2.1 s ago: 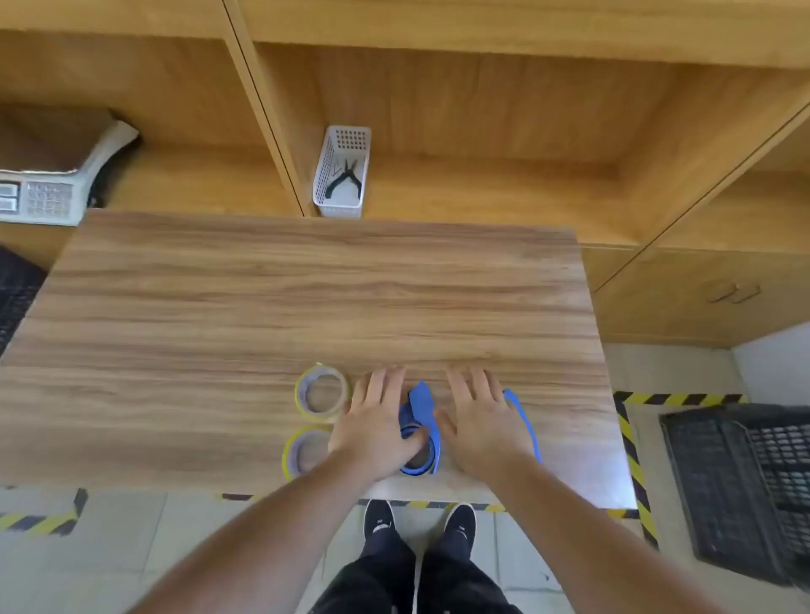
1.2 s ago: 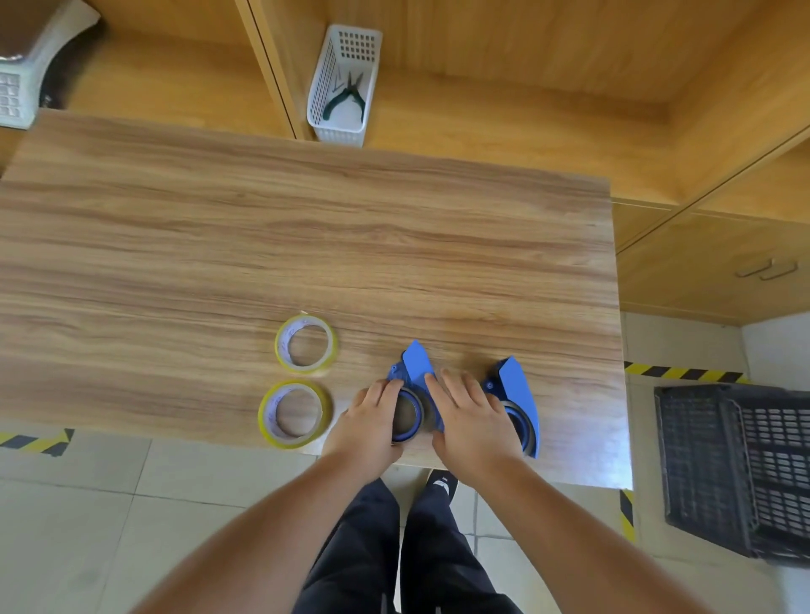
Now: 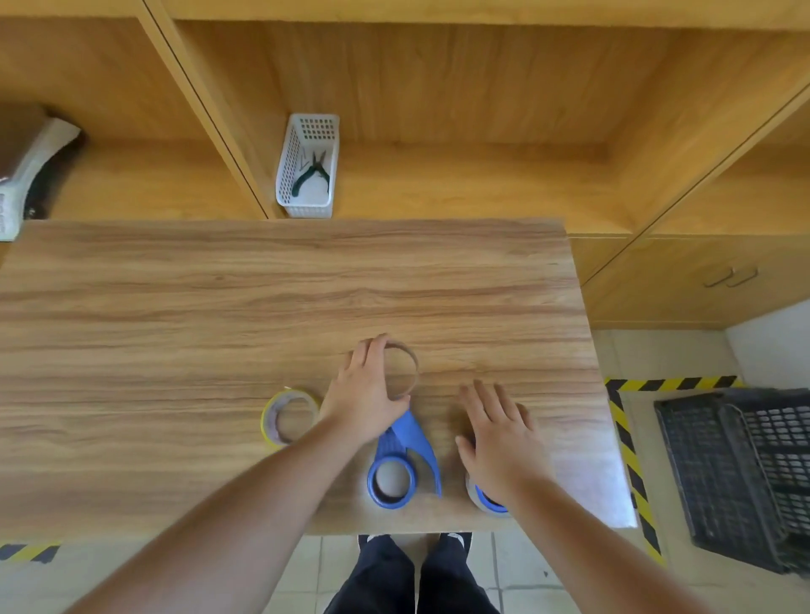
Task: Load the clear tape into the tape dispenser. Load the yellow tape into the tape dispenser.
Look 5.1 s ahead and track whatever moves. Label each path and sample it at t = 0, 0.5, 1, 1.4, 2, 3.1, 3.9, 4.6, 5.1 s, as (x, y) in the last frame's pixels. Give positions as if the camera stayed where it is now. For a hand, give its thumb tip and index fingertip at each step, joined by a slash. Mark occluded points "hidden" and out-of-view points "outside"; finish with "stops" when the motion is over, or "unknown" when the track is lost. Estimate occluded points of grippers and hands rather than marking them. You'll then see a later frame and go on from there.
large blue tape dispenser: (487, 487) (487, 487) (487, 487) (487, 487) (510, 462) stops
thin clear tape roll with red print: (394, 371) (397, 339) stops
clear tape roll with white core: (489, 491) (489, 491) (489, 491) (500, 484) (496, 488) (501, 388) (495, 337) stops
left hand: (408, 396)/(387, 336) (416, 357)/(385, 315) (472, 411)/(452, 354) (521, 523)/(483, 449) (501, 524)/(481, 453) (507, 420)/(490, 354) (500, 364)/(485, 309) (351, 426)/(305, 376) (320, 435)/(273, 388)
right hand: (462, 432)/(469, 381) (490, 404)/(509, 363) (516, 440)/(525, 396) (522, 491)/(514, 437) (553, 503)/(525, 444) (542, 457)/(547, 409) (537, 402)/(552, 362) (415, 418)/(423, 372) (391, 438)/(400, 392)

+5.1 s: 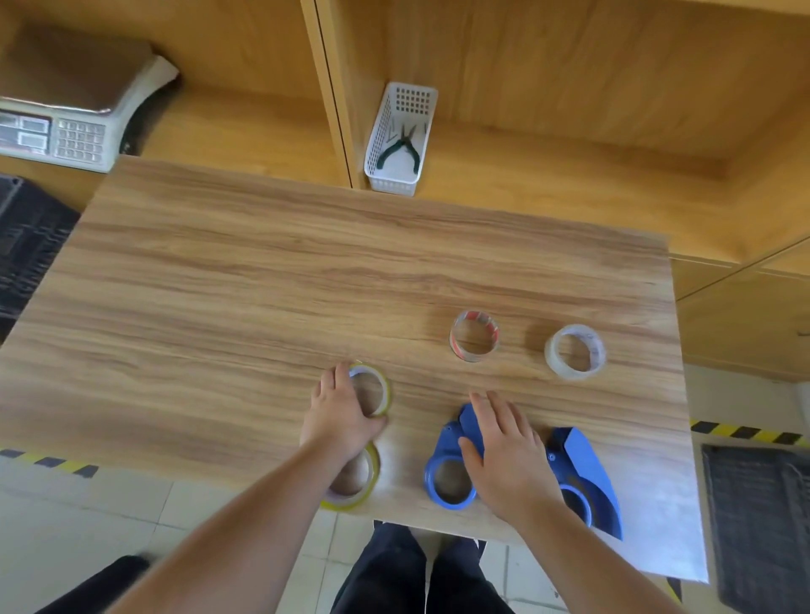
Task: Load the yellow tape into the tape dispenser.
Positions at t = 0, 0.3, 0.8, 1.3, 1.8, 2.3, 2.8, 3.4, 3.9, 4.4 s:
thinner yellow tape roll: (364, 392) (403, 400) (455, 485) (455, 478) stops
thick yellow tape roll: (347, 477) (347, 477) (347, 477) (347, 477) (347, 477) (347, 467) (360, 460) (535, 501) (567, 510) (570, 506)
left hand: (386, 418)/(343, 361) (428, 435)/(386, 370) (485, 529)/(431, 458) (489, 508)/(432, 451) (448, 506)/(396, 446) (376, 500)/(318, 432) (385, 500)/(343, 426) (574, 559)/(529, 451) (624, 552)/(545, 476) (624, 526)/(542, 478)
right hand: (465, 437)/(479, 391) (479, 447)/(488, 399) (501, 491)/(488, 438) (506, 492)/(491, 437) (485, 480)/(484, 428) (395, 478)/(398, 425) (441, 468)/(443, 421) (600, 492)/(601, 445) (630, 529)/(601, 461) (623, 522)/(606, 463)

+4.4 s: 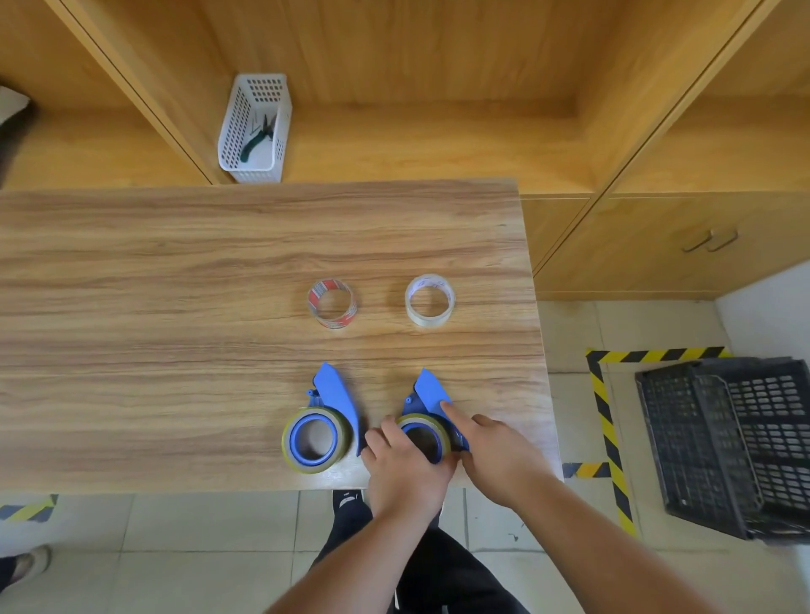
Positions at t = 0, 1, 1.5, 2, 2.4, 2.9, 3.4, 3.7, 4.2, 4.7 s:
small blue tape dispenser: (325, 413) (325, 413) (327, 410) (315, 404) (328, 351) (335, 288) (311, 316) (313, 338) (278, 381) (314, 338)
thinner yellow tape roll: (315, 439) (315, 439) (319, 439) (307, 432) (317, 386) (308, 345) (323, 412) (322, 443) (337, 456) (350, 431)
left hand: (461, 448)/(394, 421) (305, 449)/(275, 420) (308, 432)/(297, 420) (294, 431)/(287, 423) (298, 380)/(289, 370) (261, 371)/(240, 321) (191, 425)/(233, 342) (207, 397)/(229, 386) (299, 329)/(297, 345) (272, 224)/(271, 228)
right hand: (465, 445)/(446, 394) (373, 428)/(383, 383) (326, 428)/(358, 390) (313, 422)/(332, 389) (330, 383)/(332, 352) (335, 328)/(347, 311) (313, 389)/(259, 385) (302, 414)/(239, 404) (288, 452)/(250, 423) (309, 420)/(262, 419)

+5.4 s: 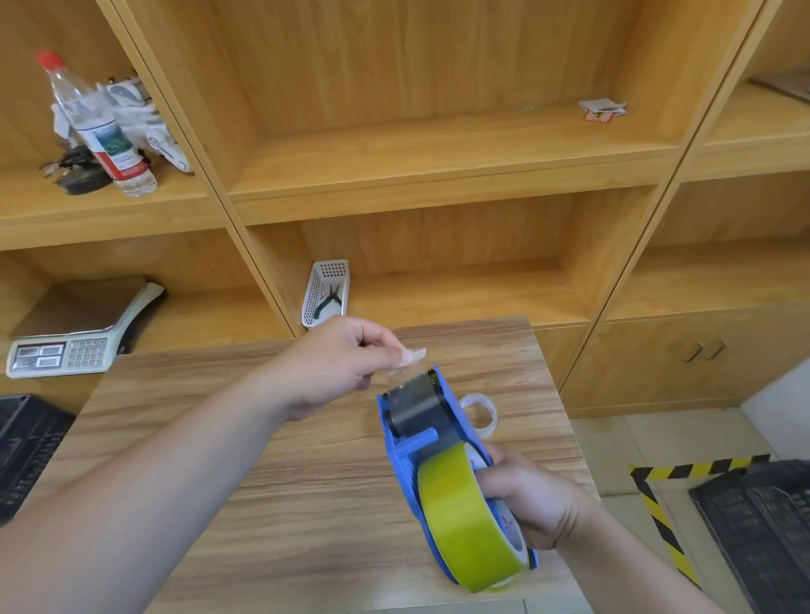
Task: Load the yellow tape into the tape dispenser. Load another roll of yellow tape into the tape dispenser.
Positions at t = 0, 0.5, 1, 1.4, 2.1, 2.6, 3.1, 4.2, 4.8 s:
small blue tape dispenser: (434, 449) (426, 474) (403, 463) (392, 479) (387, 519) (384, 524) (389, 528) stops
large blue tape dispenser: (503, 532) (503, 532) (503, 532) (503, 532) (503, 532) (503, 532) (503, 532) (497, 529) (519, 444)
thinner yellow tape roll: (472, 516) (460, 541) (415, 523) (379, 516) (381, 545) (378, 552) hidden (383, 552) (383, 552)
thick yellow tape roll: (491, 556) (491, 556) (491, 556) (491, 556) (491, 556) (491, 556) (491, 556) (495, 557) (511, 478)
left hand: (409, 359)/(404, 370) (413, 428)/(427, 432) (393, 414)/(403, 426) (345, 476)/(347, 477) (359, 532)/(363, 528) (359, 537)/(361, 533) (411, 521)/(412, 498) (482, 548)/(466, 530) (500, 471)/(485, 457)
right hand: (459, 499)/(425, 479) (447, 528)/(414, 511) (408, 520)/(387, 505) (388, 500)/(392, 481) (402, 537)/(402, 516) (398, 546)/(403, 519) (449, 509)/(462, 484) (501, 539)/(513, 527) (523, 465)/(519, 437)

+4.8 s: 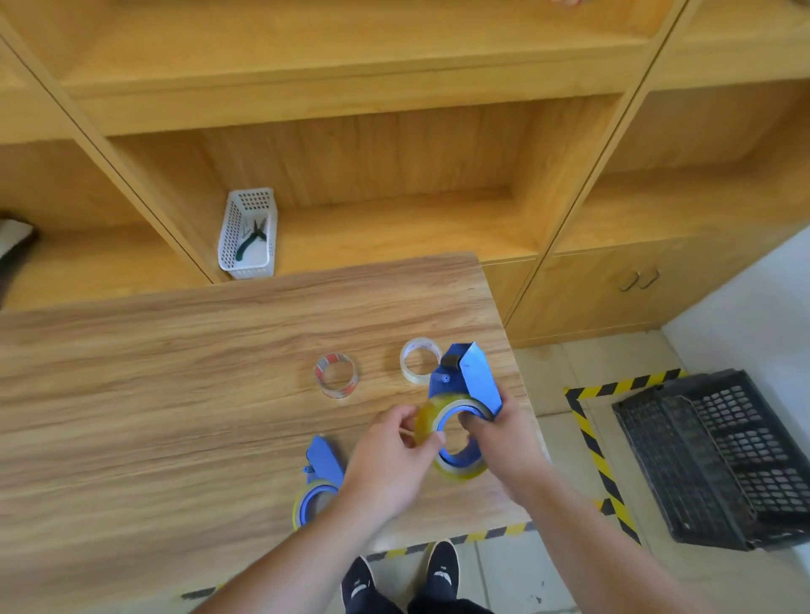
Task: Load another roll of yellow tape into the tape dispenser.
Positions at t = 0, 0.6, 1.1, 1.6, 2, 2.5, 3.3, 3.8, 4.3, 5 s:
large blue tape dispenser: (463, 398) (455, 384) (434, 410) (428, 435) (422, 443) (399, 474) (396, 463) (398, 485) (400, 501) (442, 472)
thick yellow tape roll: (454, 436) (452, 428) (444, 457) (437, 482) (431, 492) (421, 520) (419, 518) (435, 550) (445, 564) (435, 508)
left hand: (442, 431)/(427, 415) (432, 422)/(431, 385) (420, 422)/(425, 417) (405, 435)/(415, 429) (401, 451)/(414, 450) (407, 424)/(409, 433) (373, 388)/(370, 392) (371, 421)/(378, 429) (369, 458)/(405, 456) (376, 488)/(384, 481)
right hand: (467, 418)/(463, 391) (442, 424)/(431, 409) (425, 449)/(405, 431) (416, 471)/(399, 459) (409, 487)/(390, 474) (390, 517)/(375, 502) (399, 513)/(376, 485) (409, 531)/(384, 493) (414, 545)/(380, 509) (435, 499)/(436, 478)

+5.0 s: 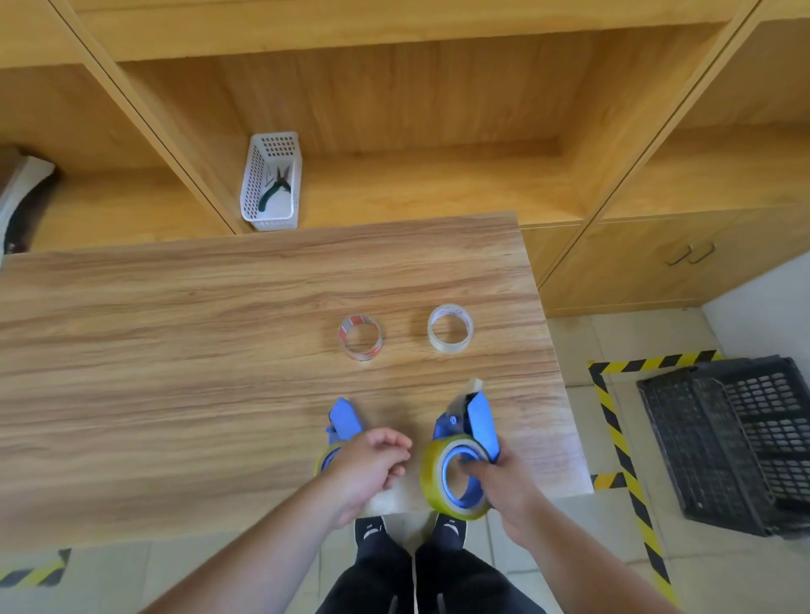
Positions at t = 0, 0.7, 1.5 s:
large blue tape dispenser: (467, 443) (452, 443) (448, 445)
left hand: (400, 455)/(409, 450) (426, 476)/(415, 452) (425, 475)/(412, 448)
right hand: (459, 471)/(461, 449) (462, 459)/(465, 432) (452, 464)/(466, 431)

